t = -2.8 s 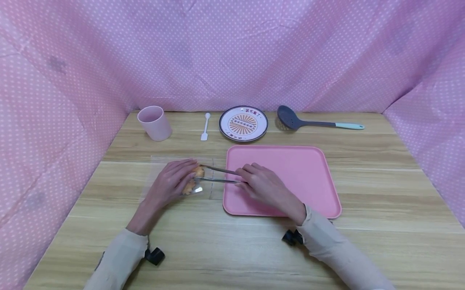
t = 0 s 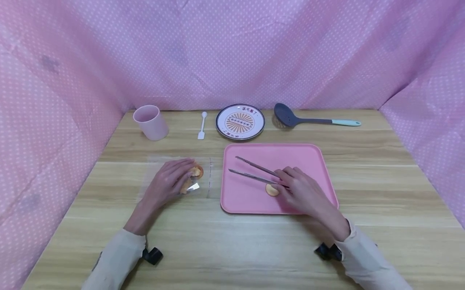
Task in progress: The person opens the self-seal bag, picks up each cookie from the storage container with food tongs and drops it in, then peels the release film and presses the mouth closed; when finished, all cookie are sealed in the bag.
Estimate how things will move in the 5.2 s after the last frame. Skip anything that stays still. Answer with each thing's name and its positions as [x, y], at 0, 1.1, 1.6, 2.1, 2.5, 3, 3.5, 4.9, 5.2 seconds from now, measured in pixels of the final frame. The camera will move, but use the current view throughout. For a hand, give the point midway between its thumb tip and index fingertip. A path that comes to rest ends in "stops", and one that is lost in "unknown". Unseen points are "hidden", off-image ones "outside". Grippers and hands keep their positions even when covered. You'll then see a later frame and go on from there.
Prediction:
metal food tongs: [267, 175] [301, 186] [309, 195] [313, 198] [313, 199] [313, 197] [312, 196] [286, 184] [279, 182]
round pale cookie: [272, 190] [272, 190] [272, 190] [272, 190] [273, 189] [274, 187] [273, 186] [246, 177] [241, 176]
right hand: [275, 182] [304, 191] [316, 200] [320, 203] [321, 204] [322, 203] [320, 202] [291, 188] [284, 186]

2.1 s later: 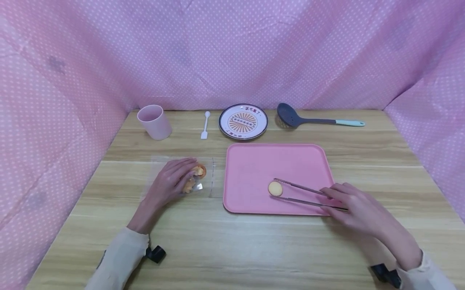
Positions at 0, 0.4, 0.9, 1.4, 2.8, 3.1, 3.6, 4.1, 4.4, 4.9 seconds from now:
metal food tongs: [315, 198] [316, 199] [316, 198] [315, 196] [289, 184] [282, 182] [269, 179] [263, 178] [258, 178] [249, 177]
round pale cookie: [275, 188] [275, 188] [276, 187] [275, 186] [249, 177] [243, 175] [233, 173] [227, 172] [223, 172] [215, 171]
right hand: [323, 203] [324, 204] [325, 203] [322, 202] [294, 188] [287, 186] [275, 183] [268, 181] [263, 181] [254, 180]

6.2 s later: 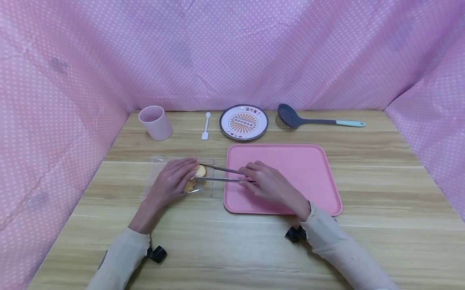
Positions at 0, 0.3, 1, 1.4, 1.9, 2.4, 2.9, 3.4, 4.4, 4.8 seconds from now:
metal food tongs: [232, 176] [228, 175] [224, 176] [226, 176] [240, 177] [266, 174] [297, 173] [324, 172] [365, 182] [369, 186]
right hand: [237, 179] [232, 179] [227, 179] [231, 180] [244, 181] [272, 179] [301, 177] [328, 178] [363, 193] [371, 190]

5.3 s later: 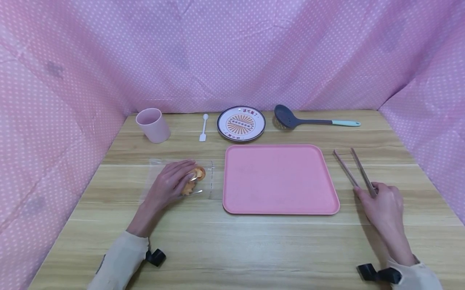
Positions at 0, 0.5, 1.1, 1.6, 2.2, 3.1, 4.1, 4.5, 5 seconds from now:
right hand: [367, 189] [367, 189] [352, 177] [273, 179] [221, 190] [198, 199] stops

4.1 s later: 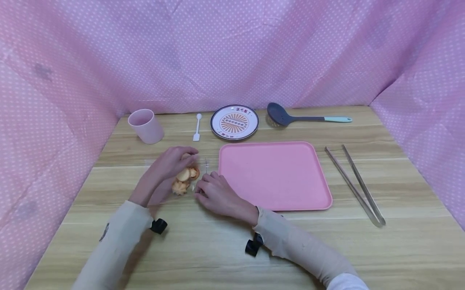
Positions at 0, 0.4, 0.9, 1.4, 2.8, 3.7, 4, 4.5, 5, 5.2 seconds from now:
clear self-seal bag with cookies: [182, 180] [182, 179] [182, 180] [185, 180] [213, 164] [224, 165] [232, 164] [243, 162] stops
left hand: [194, 155] [197, 158] [195, 159] [188, 154] [186, 136] [199, 137] [199, 137] [206, 139] [211, 139] [213, 136]
right hand: [193, 198] [192, 199] [193, 197] [199, 191] [247, 160] [262, 156] [274, 146] [284, 137] stops

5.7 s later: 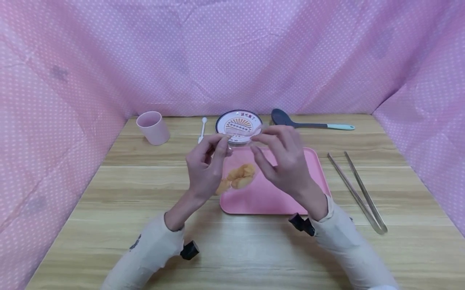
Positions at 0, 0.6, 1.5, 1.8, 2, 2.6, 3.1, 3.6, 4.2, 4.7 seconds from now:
thin release film strip: hidden hidden hidden hidden hidden hidden [252, 139] [270, 133] [289, 132] [299, 134]
left hand: [226, 140] [232, 146] [233, 147] [233, 147] [234, 147] [236, 147] [233, 146] [225, 141] [217, 139] [215, 139]
right hand: [253, 141] [233, 141] [237, 142] [237, 141] [236, 140] [244, 135] [259, 127] [283, 120] [313, 119] [327, 121]

